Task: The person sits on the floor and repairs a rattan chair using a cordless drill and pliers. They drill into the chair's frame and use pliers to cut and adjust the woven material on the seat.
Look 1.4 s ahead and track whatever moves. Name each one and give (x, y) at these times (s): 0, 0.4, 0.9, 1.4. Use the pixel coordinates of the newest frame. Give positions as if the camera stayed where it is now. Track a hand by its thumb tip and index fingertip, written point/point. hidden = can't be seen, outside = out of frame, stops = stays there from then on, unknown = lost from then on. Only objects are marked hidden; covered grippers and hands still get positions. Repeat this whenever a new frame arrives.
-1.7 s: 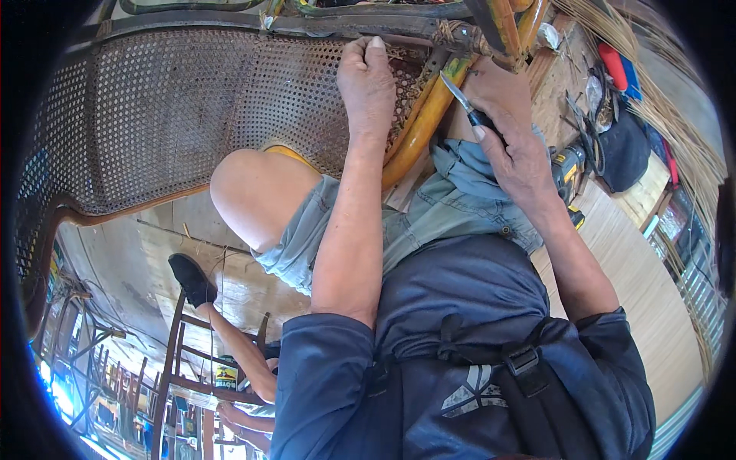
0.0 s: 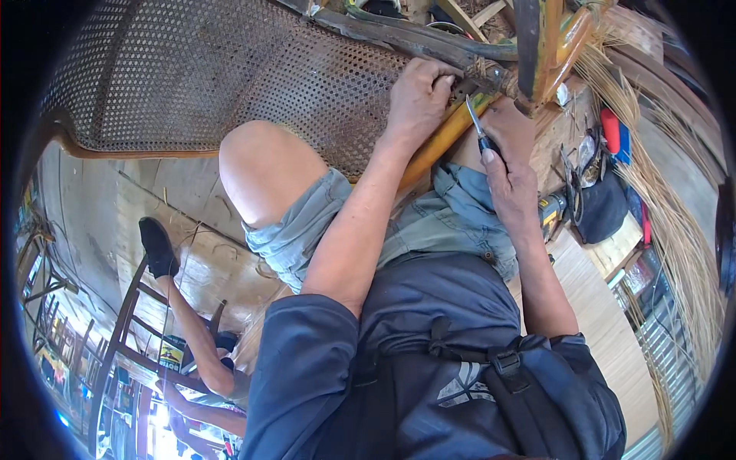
small knife with black handle: (482, 137) (499, 138) (514, 126) (489, 112)
left hand: (450, 77)/(449, 70) (442, 95)/(441, 88) (456, 85)/(459, 75) (441, 90)/(436, 88)
right hand: (490, 151)/(489, 129) (495, 170)/(499, 151) (522, 156)/(520, 113) (509, 145)/(497, 104)

